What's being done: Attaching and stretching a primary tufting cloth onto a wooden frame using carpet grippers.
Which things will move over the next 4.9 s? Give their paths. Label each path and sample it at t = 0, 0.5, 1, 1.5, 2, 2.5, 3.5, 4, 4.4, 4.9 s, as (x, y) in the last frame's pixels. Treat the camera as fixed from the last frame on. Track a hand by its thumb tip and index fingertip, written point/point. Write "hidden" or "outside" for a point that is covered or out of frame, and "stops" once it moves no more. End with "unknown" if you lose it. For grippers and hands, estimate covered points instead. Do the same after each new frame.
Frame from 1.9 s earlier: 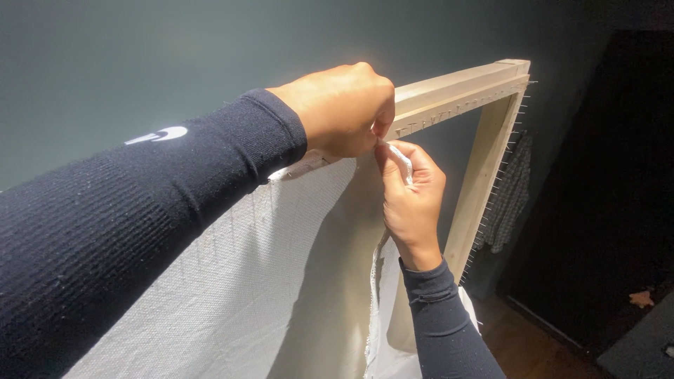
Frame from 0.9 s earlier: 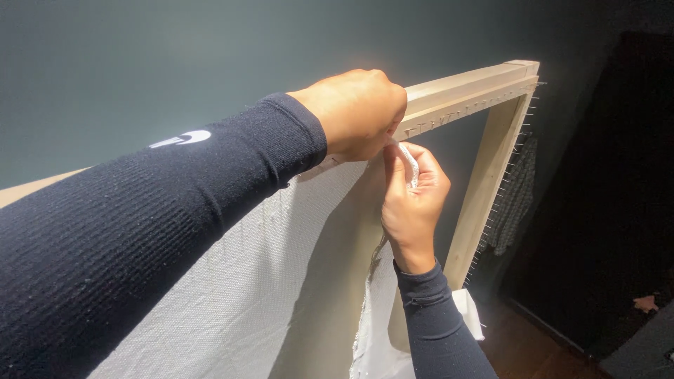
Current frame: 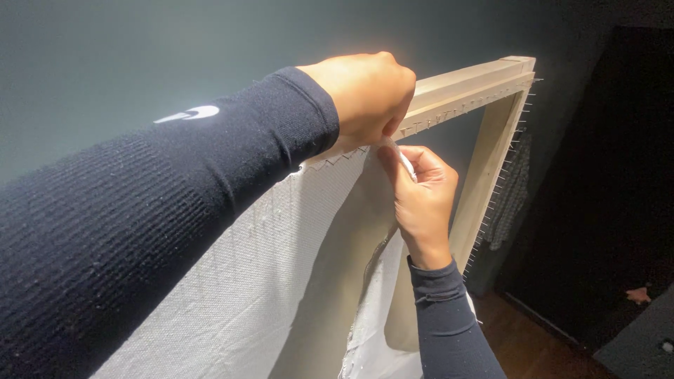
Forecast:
white tufting cloth: (286, 280) (292, 277) (292, 278) (291, 278) (295, 280) (296, 284) (303, 283) (303, 282) (302, 283) (307, 279)
left hand: (373, 134)/(379, 132) (379, 136)/(380, 135) (382, 129)/(384, 131) (392, 136)/(386, 134) (384, 149)/(382, 143) (378, 149)/(371, 150) (387, 137)/(370, 142) (387, 133)/(372, 143) (388, 134)/(375, 144) (385, 135)/(398, 117)
right hand: (387, 152)/(385, 153) (399, 157)/(399, 146) (397, 155)/(396, 141) (403, 148)/(399, 142) (403, 144)/(399, 142) (402, 150)/(393, 139) (421, 143)/(415, 138) (420, 141)/(413, 139) (418, 140)/(413, 138) (412, 136)/(410, 141)

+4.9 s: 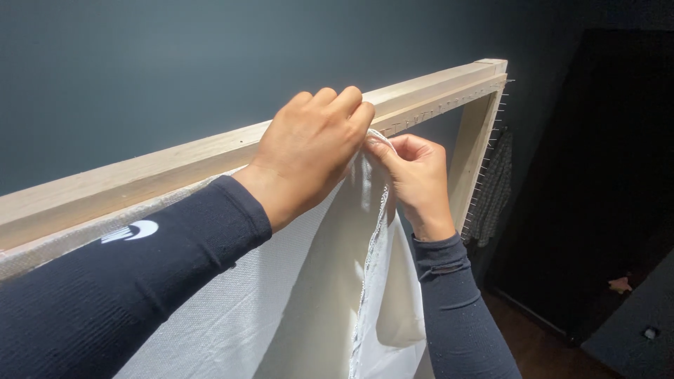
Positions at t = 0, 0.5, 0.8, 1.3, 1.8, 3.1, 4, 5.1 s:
white tufting cloth: (278, 293) (210, 258) (196, 260) (183, 282) (172, 300) (176, 273) (169, 250) (177, 234)
left hand: (341, 145)/(351, 128) (348, 221)/(340, 164) (329, 206)/(310, 147) (341, 201)/(315, 134) (326, 208)/(300, 149) (395, 168)/(397, 126) (390, 95)/(386, 101) (392, 90)/(384, 106)
right hand: (372, 143)/(371, 148) (372, 155)/(382, 143) (344, 153)/(362, 116) (334, 162)/(355, 111) (334, 174)/(361, 113) (406, 164)/(423, 132) (413, 109)/(405, 106) (432, 91)/(420, 93)

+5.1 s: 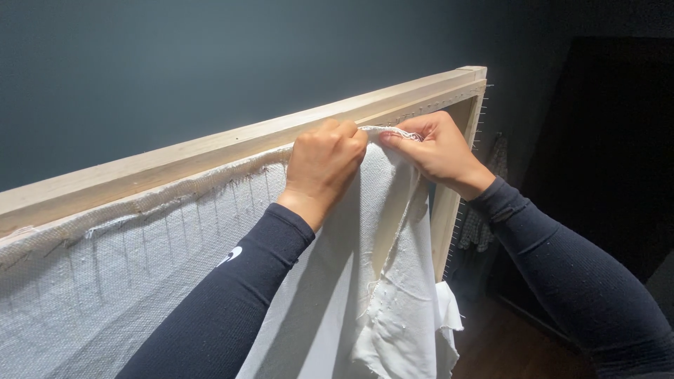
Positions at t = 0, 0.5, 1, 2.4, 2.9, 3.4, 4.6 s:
left hand: (354, 140)/(350, 152) (354, 139)/(350, 154) (355, 143)/(351, 155) (353, 152)/(347, 160) (351, 150)/(347, 160) (349, 151)/(346, 160) (351, 154)/(347, 165)

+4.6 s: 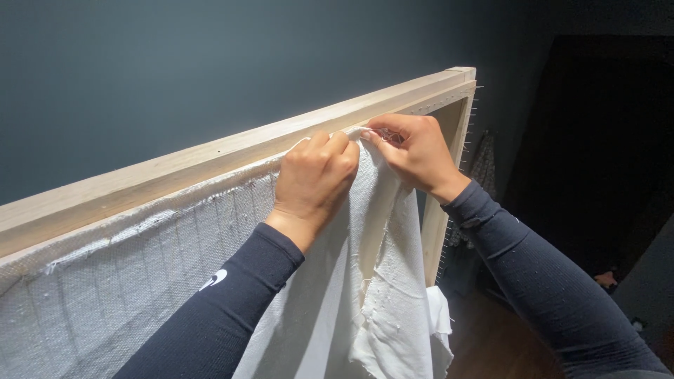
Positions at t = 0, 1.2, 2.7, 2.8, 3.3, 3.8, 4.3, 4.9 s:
white tufting cloth: (181, 268) (188, 261) (188, 258) (190, 260) (201, 260) (199, 256) (267, 295) (276, 293)
left hand: (343, 154)/(339, 165) (362, 140)/(354, 152) (362, 142)/(356, 156) (362, 142)/(356, 156) (377, 144)/(371, 146) (369, 143)/(367, 145) (362, 131)/(366, 127) (366, 139)/(361, 126)
right hand: (368, 135)/(367, 126) (392, 146)/(382, 151) (388, 136)/(386, 128) (387, 135)/(385, 127) (387, 140)/(383, 131) (384, 142)/(380, 134) (380, 145)/(377, 139) (380, 147)/(375, 140)

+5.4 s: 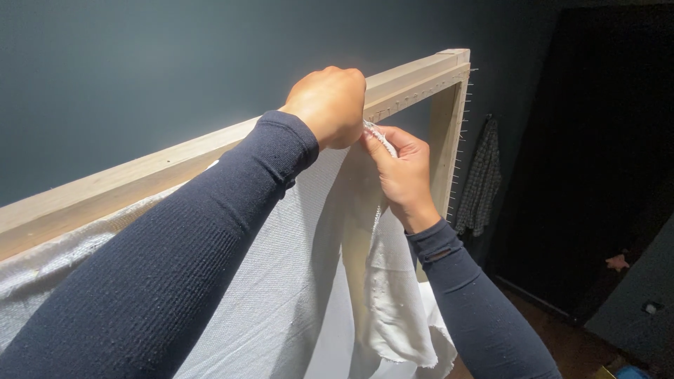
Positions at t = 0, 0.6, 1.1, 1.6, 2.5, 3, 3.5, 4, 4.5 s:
left hand: (349, 131)/(342, 111) (345, 123)/(344, 118) (341, 125)/(340, 121) (346, 119)/(343, 119) (347, 117)/(343, 119) (355, 130)/(349, 113) (340, 123)/(347, 125) stops
right hand: (368, 135)/(362, 127) (351, 134)/(344, 128) (361, 137)/(356, 133) (366, 128)/(360, 125) (368, 132)/(361, 126) (361, 135)/(362, 146) (371, 137)/(368, 128) (373, 121)/(369, 116) (374, 120)/(373, 118)

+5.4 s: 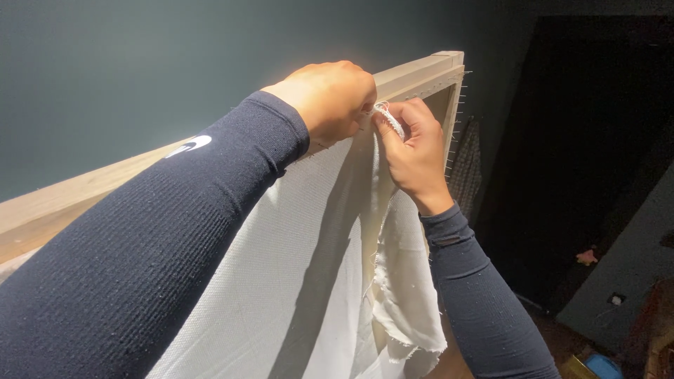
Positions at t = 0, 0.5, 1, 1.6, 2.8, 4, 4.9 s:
white tufting cloth: (255, 278) (257, 277) (263, 281) (281, 291) (297, 294) (185, 299) (196, 284)
left hand: (350, 125)/(355, 118) (350, 131)/(357, 124) (359, 126)/(363, 121) (358, 117)/(369, 107) (361, 89)/(364, 89) (370, 98)/(369, 102) (371, 98)/(371, 103)
right hand: (375, 117)/(376, 114) (373, 131)/(383, 122) (381, 218)/(401, 185) (338, 341)/(347, 309) (412, 286)/(414, 280) (399, 282)/(399, 276) (468, 235)/(467, 232)

